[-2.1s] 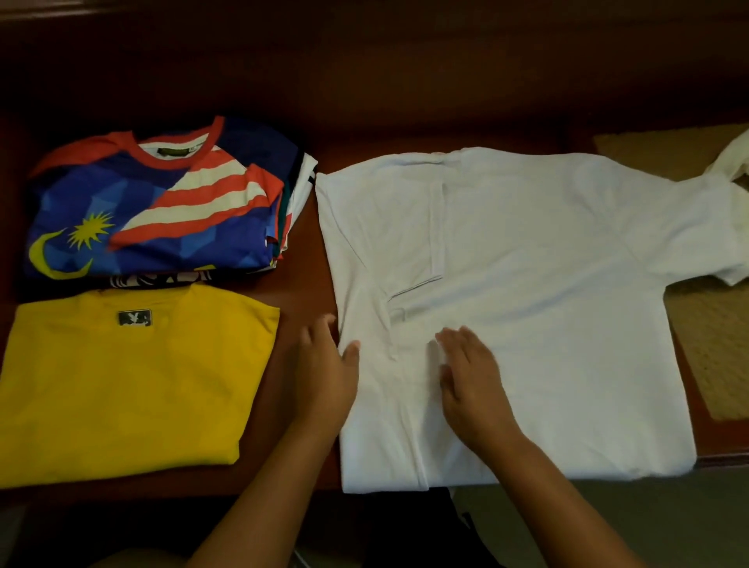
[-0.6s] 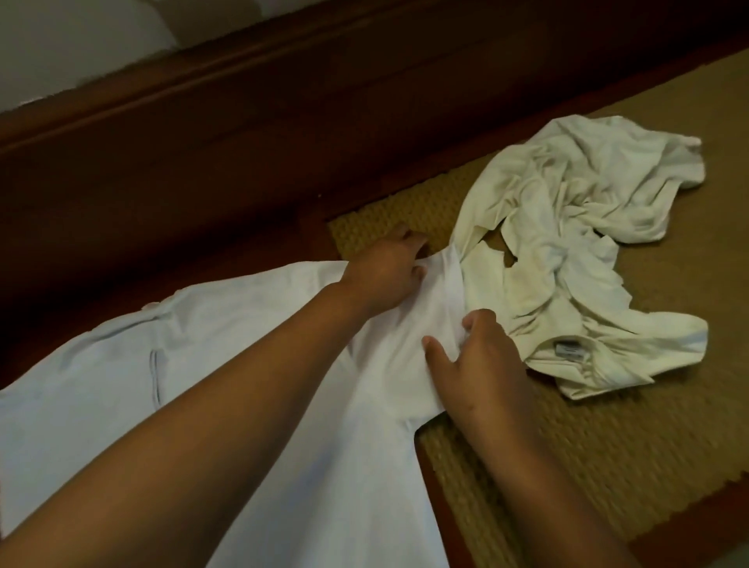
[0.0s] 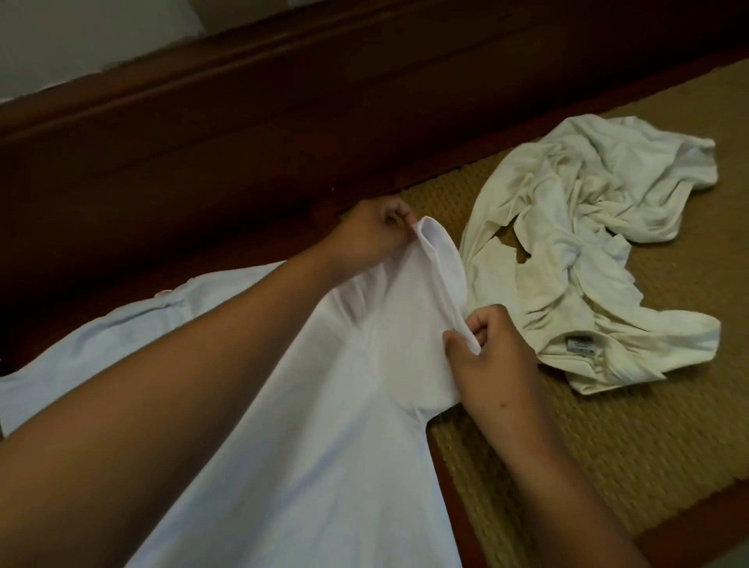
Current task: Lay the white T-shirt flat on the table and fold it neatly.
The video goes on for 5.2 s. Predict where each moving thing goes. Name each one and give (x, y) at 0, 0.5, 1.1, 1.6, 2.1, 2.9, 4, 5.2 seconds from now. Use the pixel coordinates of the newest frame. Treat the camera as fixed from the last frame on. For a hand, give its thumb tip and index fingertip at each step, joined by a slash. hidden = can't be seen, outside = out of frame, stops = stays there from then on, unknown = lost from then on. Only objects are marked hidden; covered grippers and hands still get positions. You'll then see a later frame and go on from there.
white T-shirt with Colour Run print: (310, 427) (160, 524) (180, 515) (212, 481) (206, 512) (189, 540) outside outside
left hand: (409, 228)/(414, 228) (170, 272)/(179, 277) (153, 362)/(141, 354) (96, 351)/(98, 349) (160, 429)/(129, 406) (234, 566)/(257, 515) outside outside
right hand: (448, 324)/(460, 329) (149, 422)/(145, 386) (219, 535)/(225, 494) (262, 288)/(256, 273) (245, 477)/(255, 443) outside outside outside

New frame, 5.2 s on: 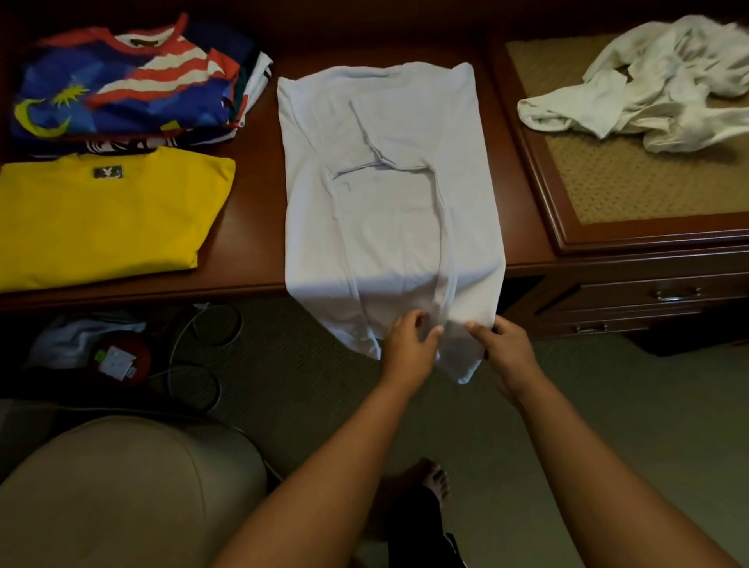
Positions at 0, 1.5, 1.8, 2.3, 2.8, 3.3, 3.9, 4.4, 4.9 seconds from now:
white T-shirt with Colour Run print: (392, 211) (393, 221) (394, 236) (398, 273) (394, 221) (393, 193) (394, 195) (392, 194) (381, 164)
left hand: (439, 327)/(428, 317) (352, 351)/(342, 342) (352, 378)/(349, 376) (329, 383)/(334, 382) (303, 308)/(299, 285) (296, 165)/(298, 173) (307, 167)/(309, 174) (343, 144)/(325, 122) (329, 105)/(312, 93)
right hand: (465, 323)/(461, 319) (453, 348)/(455, 335) (452, 388)/(455, 376) (491, 368)/(478, 362) (498, 295)/(510, 255) (476, 164)/(474, 160) (463, 155)/(470, 153) (423, 128)/(431, 112) (402, 90)/(410, 83)

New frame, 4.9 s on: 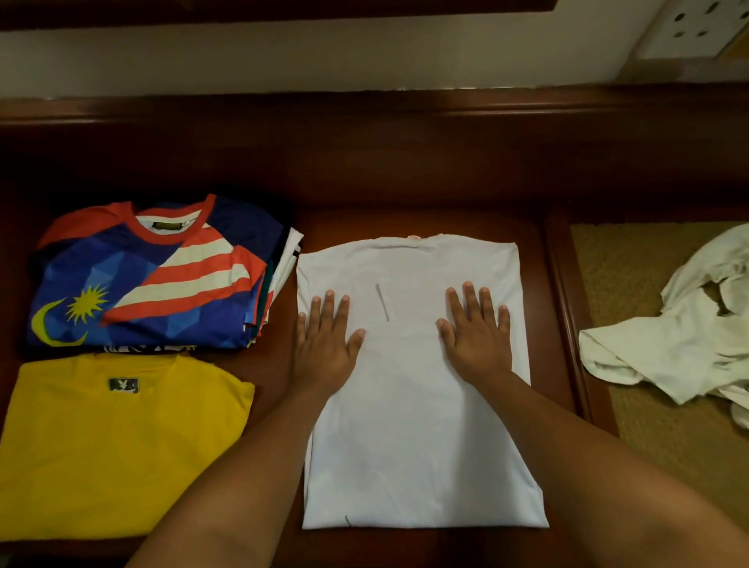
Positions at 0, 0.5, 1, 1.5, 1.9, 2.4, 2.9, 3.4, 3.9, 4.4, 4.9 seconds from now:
white T-shirt with Colour Run print: (413, 381) (410, 351) (412, 347) (412, 347) (412, 347) (412, 349) (415, 371) (420, 385) (416, 359) (411, 315) (407, 304)
left hand: (360, 329)/(343, 294) (358, 300)/(341, 269) (380, 384)/(374, 351) (383, 438)/(374, 400) (312, 466)/(279, 441) (309, 478)/(309, 477) (295, 505)/(283, 487) (268, 495)/(274, 473) (268, 362)/(276, 357) (294, 267)/(299, 264) (302, 250)/(307, 251)
right hand: (444, 319)/(454, 287) (440, 293)/(453, 263) (431, 367)/(440, 331) (423, 436)/(427, 387) (515, 453)/(536, 426) (519, 473)/(522, 473) (541, 490)/(541, 489) (594, 483)/(579, 461) (580, 359)/(565, 351) (509, 251)/(501, 254) (490, 240)/(486, 238)

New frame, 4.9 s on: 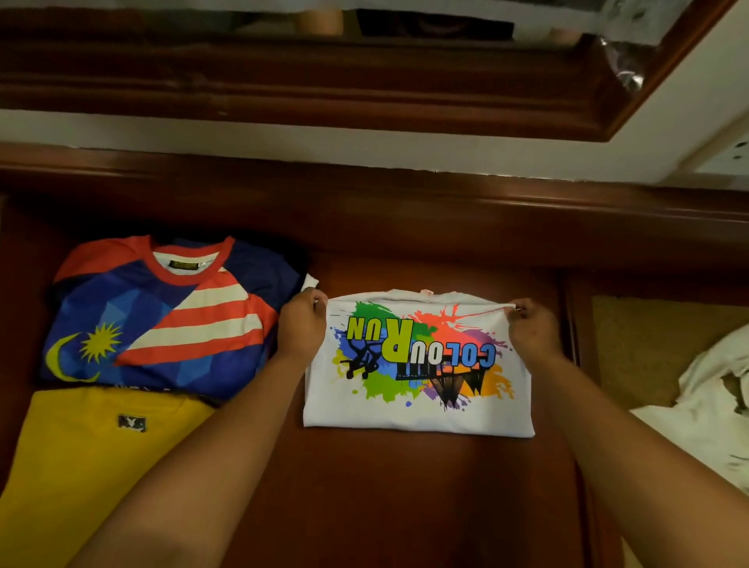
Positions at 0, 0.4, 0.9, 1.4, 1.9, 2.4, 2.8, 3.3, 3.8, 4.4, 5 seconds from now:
white T-shirt with Colour Run print: (418, 365) (418, 362) (418, 362) (423, 364) (417, 356) (420, 391) stops
left hand: (317, 302)/(322, 302) (382, 362)/(384, 337) (374, 335)/(355, 305) (395, 287)/(397, 292) (378, 301)/(387, 287) (402, 380)/(395, 354) (410, 348)/(392, 319) (362, 349)/(342, 320) (373, 369)/(354, 333) (386, 415)/(368, 377) (356, 445)/(339, 402)
right hand: (509, 310)/(505, 306) (430, 361)/(427, 325) (453, 330)/(465, 307) (447, 294)/(442, 295) (458, 292)/(453, 276) (426, 372)/(431, 343) (429, 346)/(445, 314) (458, 348)/(479, 320) (494, 366)/(520, 343) (466, 411)/(486, 376) (514, 427)/(543, 415)

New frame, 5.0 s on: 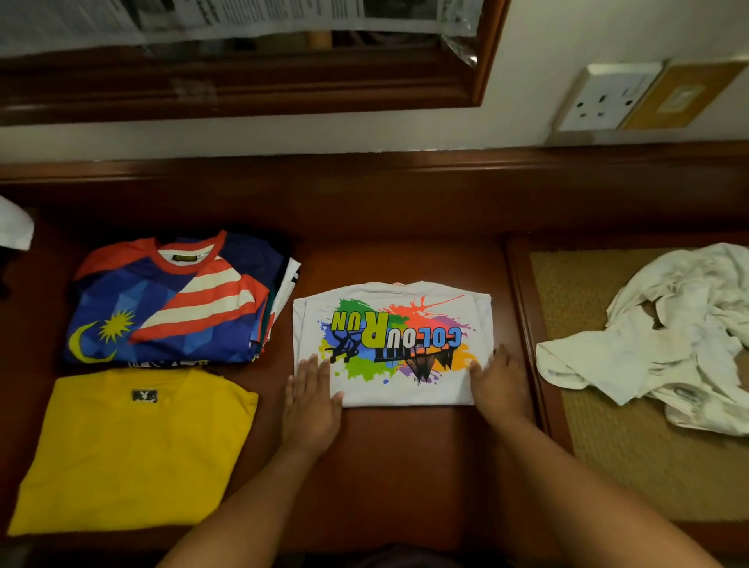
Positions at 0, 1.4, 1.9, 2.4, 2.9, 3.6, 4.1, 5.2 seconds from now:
white T-shirt with Colour Run print: (394, 345) (376, 336) (405, 326) (401, 344) (398, 345) (404, 344) stops
left hand: (340, 386)/(323, 355) (425, 315)/(435, 315) (317, 304)/(337, 302) (308, 381)/(305, 381) (326, 334)/(322, 316) (336, 281)/(334, 282) (369, 286)/(365, 273) (329, 345)/(308, 345)
right hand: (473, 361)/(498, 351) (460, 361)/(452, 345) (486, 333)/(474, 332) (496, 364)/(496, 351) (451, 315)/(454, 296) (453, 285)/(440, 284) (412, 285)/(408, 269) (474, 338)/(511, 336)

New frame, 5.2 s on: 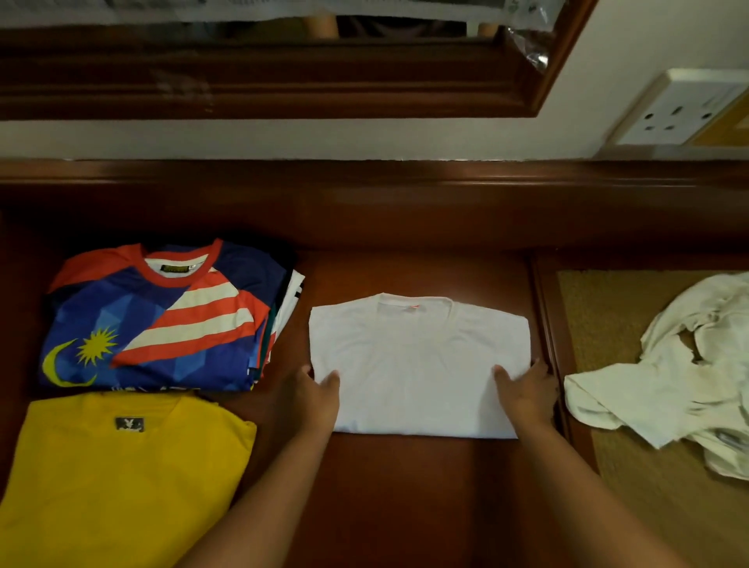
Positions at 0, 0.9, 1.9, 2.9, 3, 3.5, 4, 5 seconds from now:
white T-shirt with Colour Run print: (419, 369) (427, 377) (439, 440) (253, 524) (208, 523) (98, 497) (111, 479) (125, 488)
left hand: (336, 371)/(312, 368) (341, 382)/(344, 354) (336, 461)/(332, 416) outside/(102, 517) outside/(56, 519) outside outside outside
right hand: (497, 368)/(536, 365) (519, 385)/(553, 343) (566, 450)/(549, 402) (382, 530)/(363, 471) (329, 526)/(315, 469) (192, 499)/(190, 450) (194, 483)/(196, 439) (200, 541)/(235, 498)

